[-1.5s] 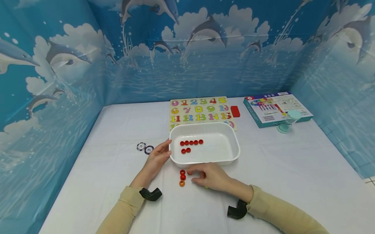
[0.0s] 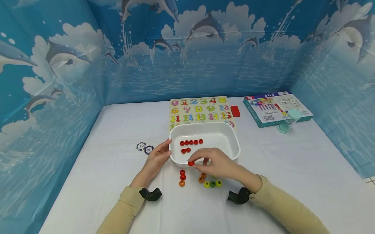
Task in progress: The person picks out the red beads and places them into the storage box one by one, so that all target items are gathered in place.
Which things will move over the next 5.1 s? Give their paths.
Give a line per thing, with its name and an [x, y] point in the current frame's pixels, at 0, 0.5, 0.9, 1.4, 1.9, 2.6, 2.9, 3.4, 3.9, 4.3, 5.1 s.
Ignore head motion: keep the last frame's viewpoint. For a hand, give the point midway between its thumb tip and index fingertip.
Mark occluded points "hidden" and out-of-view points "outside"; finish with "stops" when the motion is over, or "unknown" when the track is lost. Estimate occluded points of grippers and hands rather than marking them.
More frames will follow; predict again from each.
red bead: [191, 164] [188, 136] [192, 145] [194, 149] stops
red bead: [183, 177] [183, 177] [183, 177] [183, 177] [183, 177] [183, 177] [184, 178] [187, 179] [189, 179] [193, 163] [198, 148]
right hand: [196, 165] [194, 137] [196, 145] [197, 147] [193, 149] [190, 183] [188, 182] [189, 181] [191, 182] [197, 166] [203, 149]

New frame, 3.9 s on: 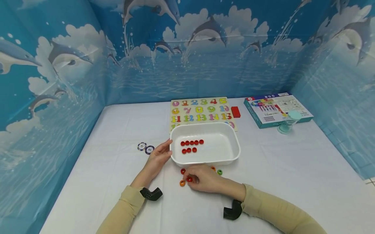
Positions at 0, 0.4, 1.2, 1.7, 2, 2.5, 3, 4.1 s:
red bead: [190, 179] [194, 163] [199, 148] stops
red bead: [183, 171] [183, 171] [183, 171] [183, 171] [183, 171] [183, 171] [185, 174] [204, 146]
right hand: [192, 182] [197, 166] [203, 149] [202, 141] [196, 159] [189, 181] [191, 177] [208, 147]

